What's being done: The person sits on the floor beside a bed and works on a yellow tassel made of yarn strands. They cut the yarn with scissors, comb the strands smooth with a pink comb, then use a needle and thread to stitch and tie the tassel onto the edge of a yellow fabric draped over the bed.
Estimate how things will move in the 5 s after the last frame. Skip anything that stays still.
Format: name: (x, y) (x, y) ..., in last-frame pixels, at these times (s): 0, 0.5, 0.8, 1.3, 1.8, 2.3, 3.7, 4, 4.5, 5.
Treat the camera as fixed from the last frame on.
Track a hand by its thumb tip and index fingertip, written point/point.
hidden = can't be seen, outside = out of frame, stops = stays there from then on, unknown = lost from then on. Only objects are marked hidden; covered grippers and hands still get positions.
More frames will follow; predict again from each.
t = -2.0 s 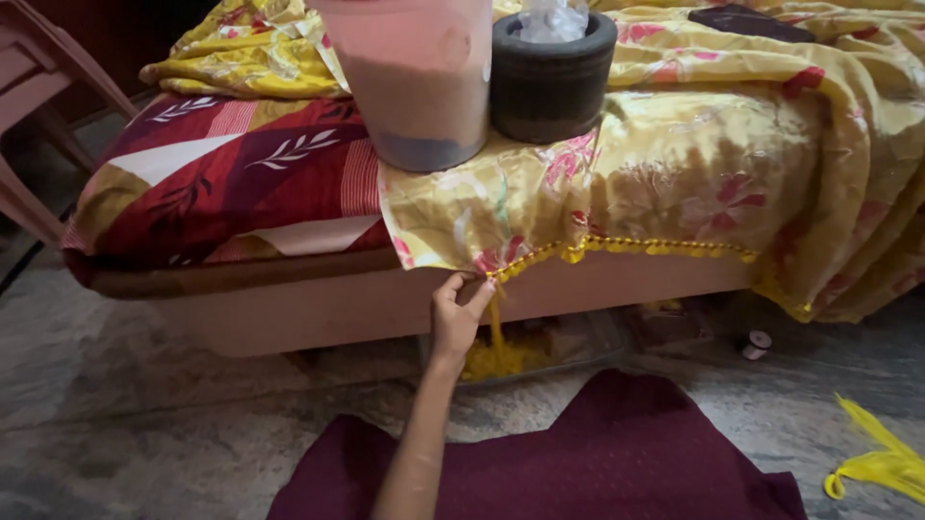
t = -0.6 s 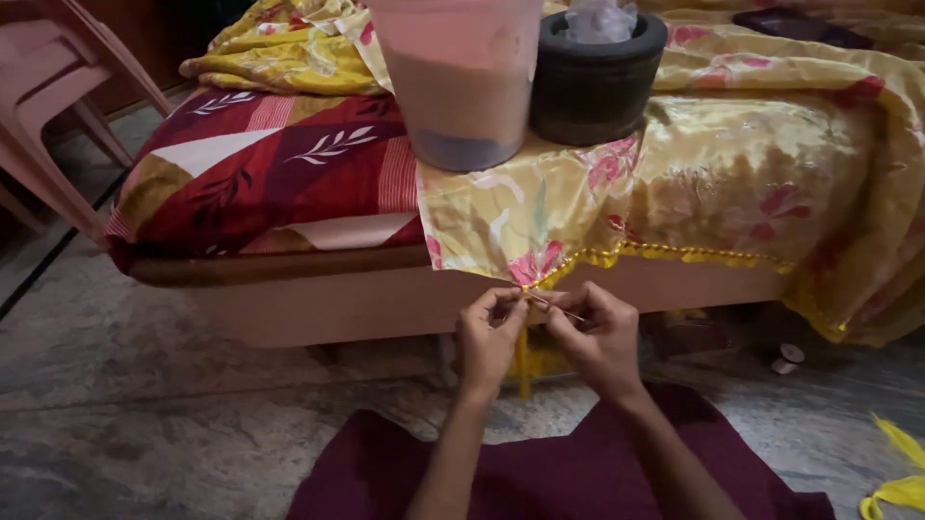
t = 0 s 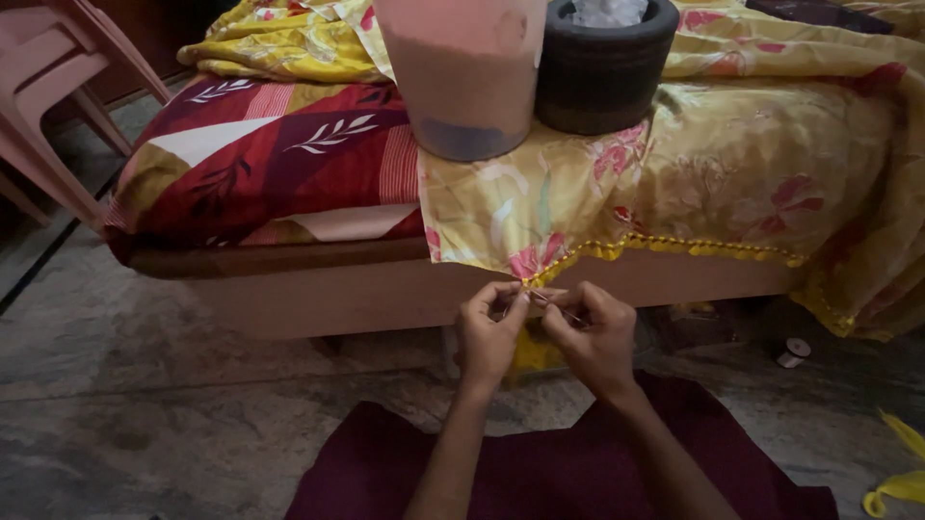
right hand: (552, 304)/(560, 309) (545, 301)/(548, 300) (546, 301)/(544, 292) (552, 300)/(552, 290) (554, 301)/(552, 292) (551, 300)/(550, 291) (551, 301)/(550, 293) stops

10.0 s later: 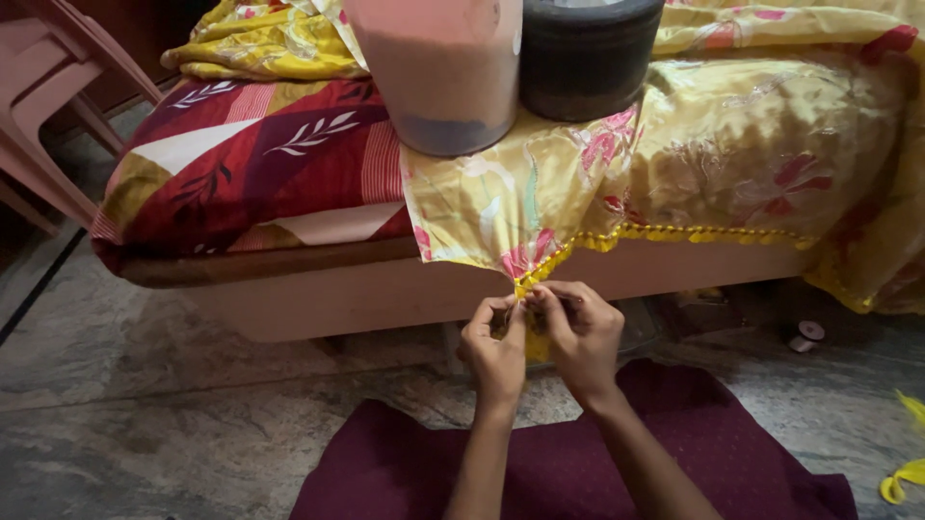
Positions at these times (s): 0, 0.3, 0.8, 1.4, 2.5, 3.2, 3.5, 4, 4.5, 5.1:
right hand: (545, 291)/(539, 283) (544, 291)/(542, 282) (550, 293)/(545, 285) (553, 294)/(547, 287) (550, 293)/(544, 285) (552, 293)/(544, 287) (550, 292)/(542, 286) (544, 293)/(535, 286) (549, 291)/(539, 286) (566, 297)/(556, 288)

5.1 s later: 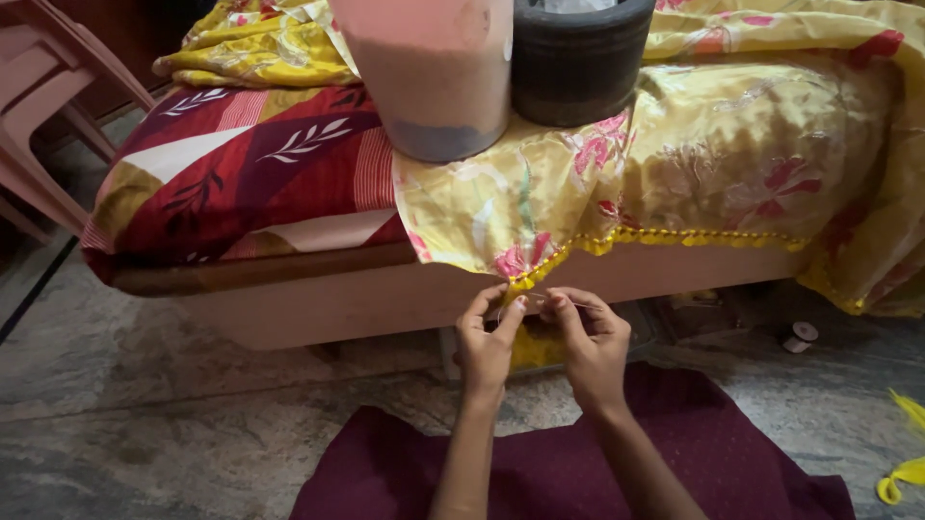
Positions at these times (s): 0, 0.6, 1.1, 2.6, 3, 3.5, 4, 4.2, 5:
yellow yarn tassel: (519, 332) (530, 347) (527, 340) stops
left hand: (521, 301)/(515, 286) (518, 301)/(517, 293) (517, 302)/(514, 295) (515, 303)/(512, 300) (510, 304)/(509, 303) (511, 306)/(510, 304) (510, 304)/(510, 299) stops
right hand: (561, 299)/(551, 291) (546, 299)/(550, 292) (542, 300)/(546, 296) (539, 299)/(542, 294) (529, 296)/(530, 292) (526, 295)/(528, 293) (533, 296)/(533, 296) (542, 291)/(547, 292) (530, 300)/(534, 298)

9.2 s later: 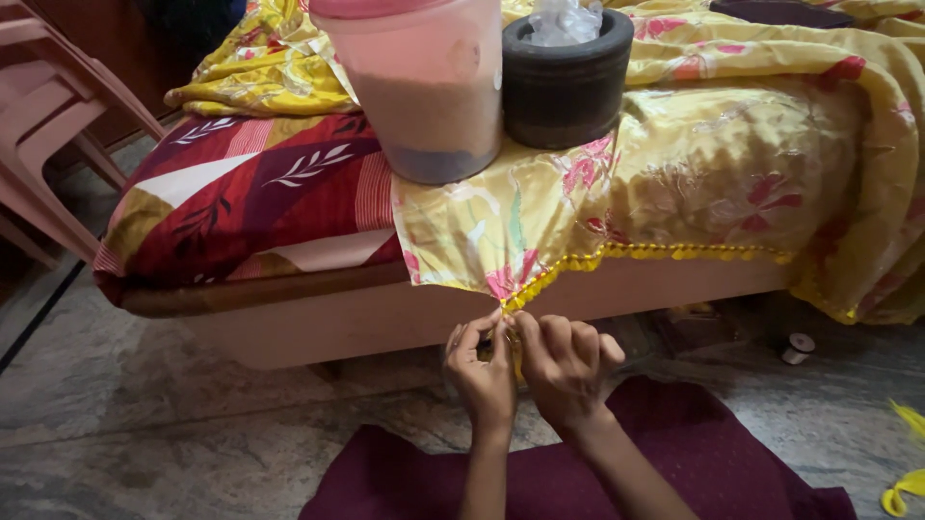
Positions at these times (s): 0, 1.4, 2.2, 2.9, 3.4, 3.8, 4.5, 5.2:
thin metal needle: hidden hidden (535, 330) (534, 329) (530, 323) (542, 306) (545, 301) (532, 299)
right hand: (523, 330)/(521, 316) (522, 309)/(510, 322) (516, 322)/(517, 303) (514, 323)/(517, 306) (513, 314)/(518, 301) (523, 300)/(523, 291) (521, 296)/(519, 292) (519, 323)/(522, 307)

